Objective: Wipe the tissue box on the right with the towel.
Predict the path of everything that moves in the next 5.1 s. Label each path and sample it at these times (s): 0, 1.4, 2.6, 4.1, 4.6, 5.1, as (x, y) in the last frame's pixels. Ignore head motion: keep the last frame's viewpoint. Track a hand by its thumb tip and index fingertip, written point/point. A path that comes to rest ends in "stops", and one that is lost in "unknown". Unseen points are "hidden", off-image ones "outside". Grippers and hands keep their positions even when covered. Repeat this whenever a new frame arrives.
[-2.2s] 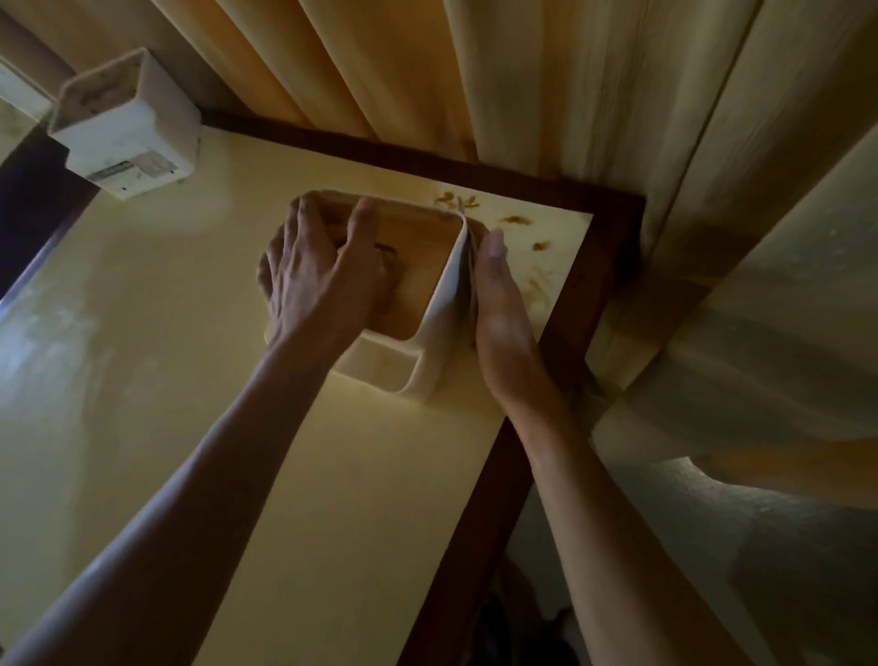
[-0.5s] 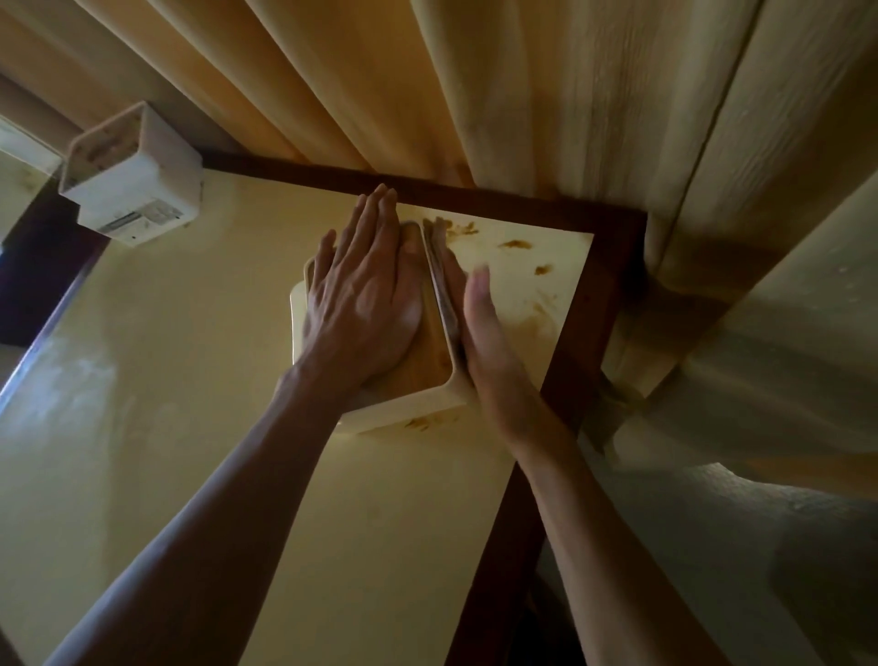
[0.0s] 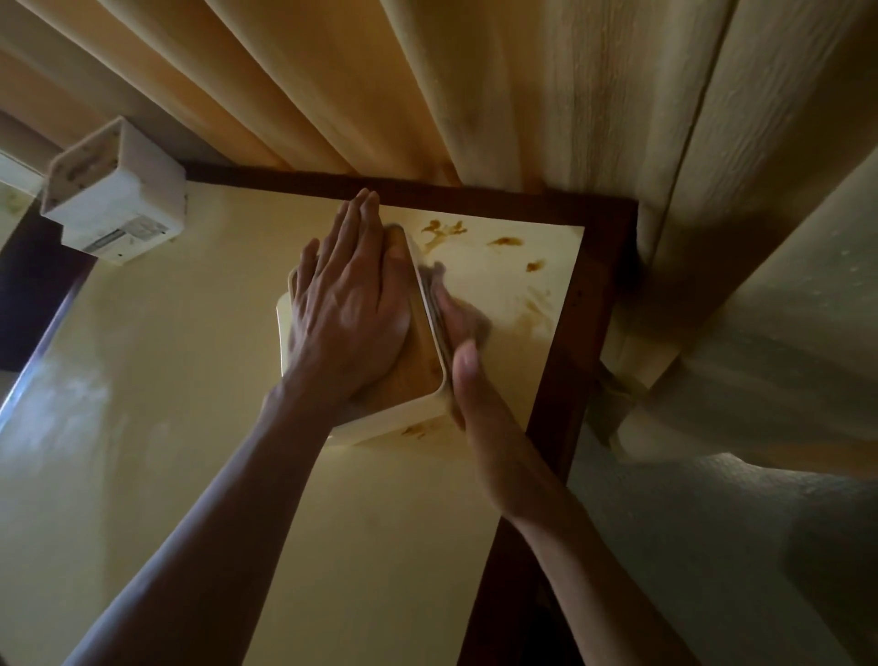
white tissue box with wooden lid: (381, 343) (385, 347) (376, 350) (334, 353) stops
folded brown towel: (442, 316) (428, 287) (438, 282) (464, 421) (448, 538) (439, 497)
left hand: (392, 237)/(367, 189) (392, 237)/(368, 191) (392, 254)/(400, 189) (283, 481)/(299, 433) (288, 620)/(294, 599) (320, 522)/(308, 530)
right hand: (454, 344)/(435, 295) (418, 231)/(398, 213) (432, 246)/(397, 243) (431, 459)/(417, 448) (390, 558)/(381, 550) (406, 468)/(409, 458)

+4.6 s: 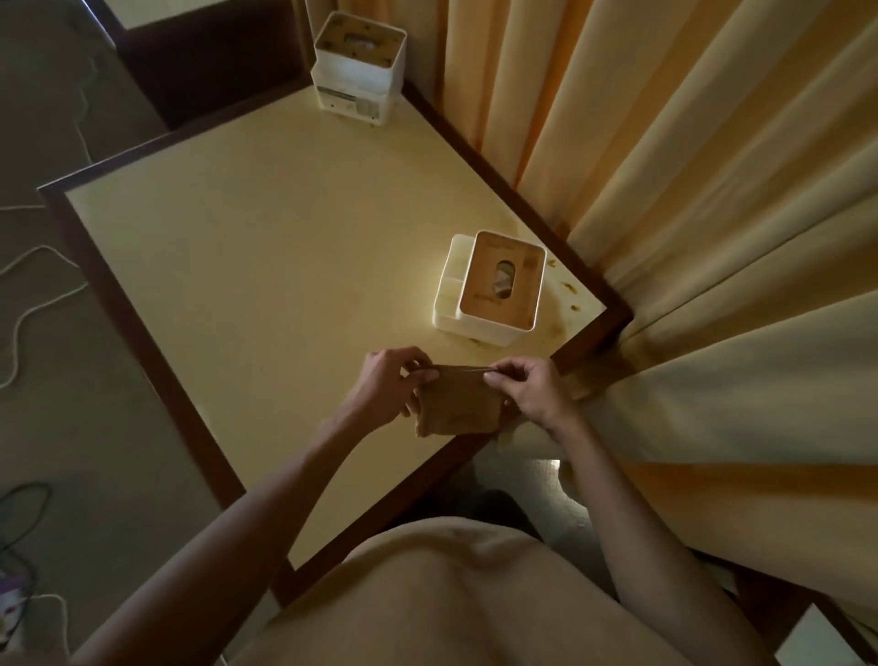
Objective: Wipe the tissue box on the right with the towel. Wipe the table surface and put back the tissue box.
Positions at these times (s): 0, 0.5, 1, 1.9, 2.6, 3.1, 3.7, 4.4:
white tissue box with wooden lid: (491, 288) (491, 288) (498, 285) (496, 287) (471, 242) (427, 215) (421, 219) (421, 219)
folded brown towel: (458, 400) (445, 384) (448, 386) (442, 385) (442, 385) (442, 385) (442, 385) (456, 376)
left hand: (430, 374)/(429, 369) (425, 350)/(413, 351) (495, 339)/(469, 328) (505, 332)/(460, 289) (450, 242)/(440, 268) (401, 206)/(399, 246) (400, 251)/(395, 273) (468, 398)/(453, 337)
right hand: (485, 376)/(485, 371) (481, 353)/(481, 350) (543, 305)/(543, 304) (537, 305)/(530, 281) (504, 227)/(511, 202) (456, 186)/(465, 164) (489, 191)/(491, 198) (477, 382)/(469, 347)

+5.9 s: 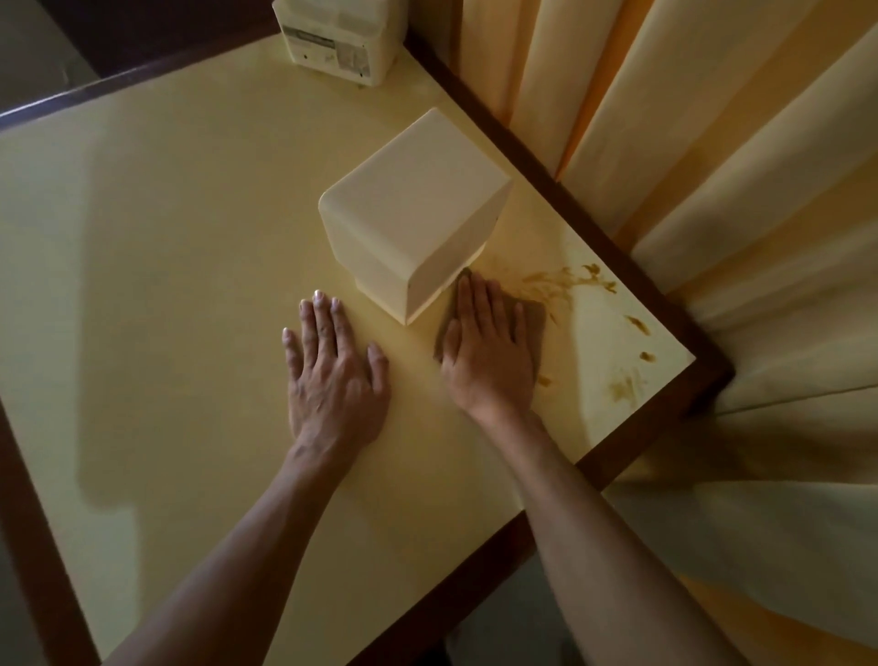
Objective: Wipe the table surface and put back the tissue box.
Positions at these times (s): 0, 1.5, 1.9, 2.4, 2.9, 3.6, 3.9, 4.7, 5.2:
folded brown towel: (494, 330) (620, 303) (601, 393) (550, 315) (542, 414) (488, 421) (493, 427) (458, 256) (456, 249)
left hand: (370, 346)/(324, 301) (369, 344)/(325, 302) (370, 345)/(325, 302) (373, 344)/(328, 301) (374, 351)/(328, 306) (446, 406)/(421, 400) (464, 412)/(450, 408) (432, 241)/(413, 238) (452, 243)/(427, 254)
right hand: (456, 322)/(470, 281) (587, 281)/(612, 246) (558, 372)/(596, 333) (518, 304)/(545, 264) (489, 411)/(528, 366) (492, 367)/(500, 348) (500, 372)/(505, 357) (506, 188)/(506, 176) (478, 175)/(476, 162)

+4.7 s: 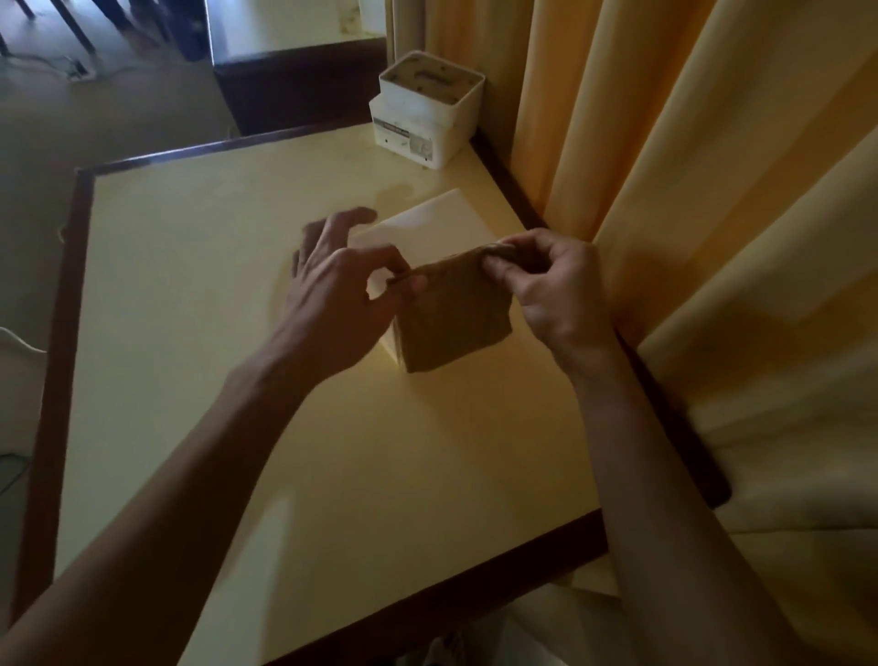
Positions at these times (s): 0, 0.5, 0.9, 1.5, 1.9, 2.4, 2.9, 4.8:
white tissue box with wooden lid: (425, 254) (416, 275) (402, 301) (389, 293) (382, 294) (382, 291) (386, 293) hidden
folded brown towel: (453, 310) (458, 298) (476, 266) (492, 259) (479, 279) (471, 305) (475, 309) hidden
left hand: (415, 287)/(404, 283) (432, 292)/(408, 297) (423, 258)/(390, 222) (446, 236)/(447, 208) stops
right hand: (490, 257)/(493, 248) (475, 244)/(476, 233) (448, 253)/(464, 229) (453, 266)/(480, 231) (461, 249)/(472, 216) (448, 295)/(463, 261) (450, 297)/(474, 258) unknown

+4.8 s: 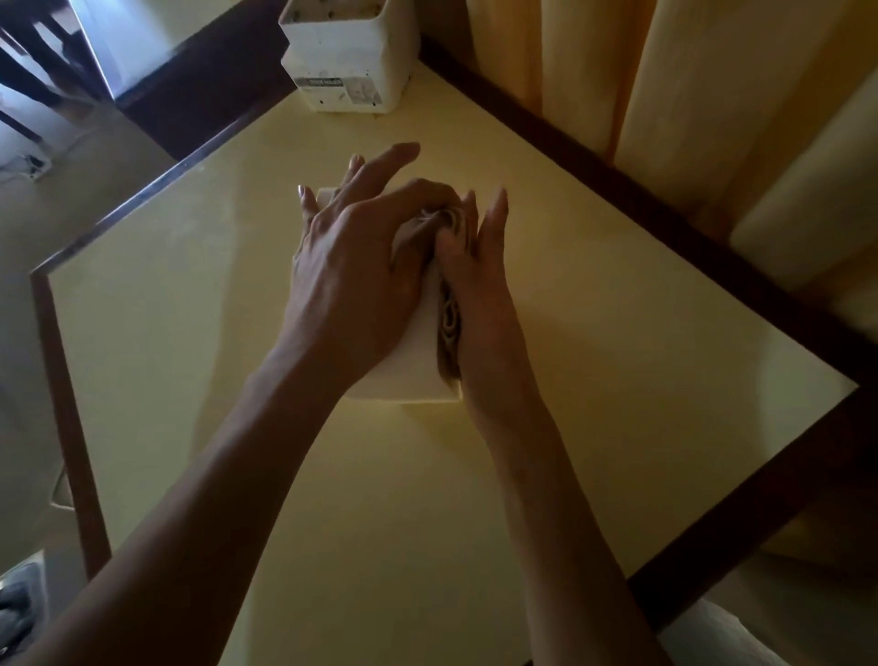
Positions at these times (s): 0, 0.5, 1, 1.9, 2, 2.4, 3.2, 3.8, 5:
white tissue box with wooden lid: hidden (399, 299) (382, 288) (382, 288) (382, 288) (382, 288) (451, 328) (558, 412) (640, 426)
folded brown towel: hidden (502, 291) (551, 413) (464, 585) (460, 574) (459, 582) stops

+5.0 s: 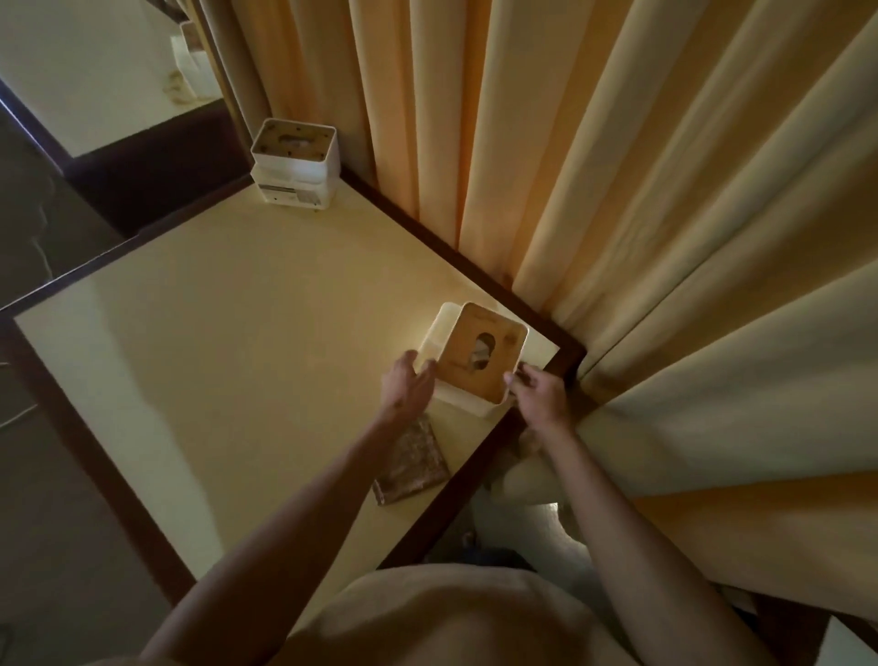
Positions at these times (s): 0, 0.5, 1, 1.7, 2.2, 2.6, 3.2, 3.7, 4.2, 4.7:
white tissue box with wooden lid: (475, 357) (503, 345) (518, 336) stops
white tissue: (480, 352) (480, 352) (480, 352) (535, 311) (572, 284) (570, 291) (571, 292) (572, 288) (576, 289) (581, 283)
left hand: (431, 358)/(424, 361) (475, 334)/(459, 340) (509, 354)/(468, 325) (509, 357)/(467, 332) (513, 344)/(467, 314) (507, 334)/(499, 317) (516, 338)/(524, 335) (526, 330)/(516, 324) (520, 326)/(517, 315) (517, 322)/(514, 311)
right hand: (507, 377)/(507, 374) (529, 367)/(546, 343) (545, 356)/(562, 331) (522, 330)/(517, 334) (536, 314)/(539, 317) (533, 320)/(531, 322) (525, 318)/(524, 314) (526, 327)/(528, 326) (522, 320)/(524, 326) (539, 310)/(530, 305)

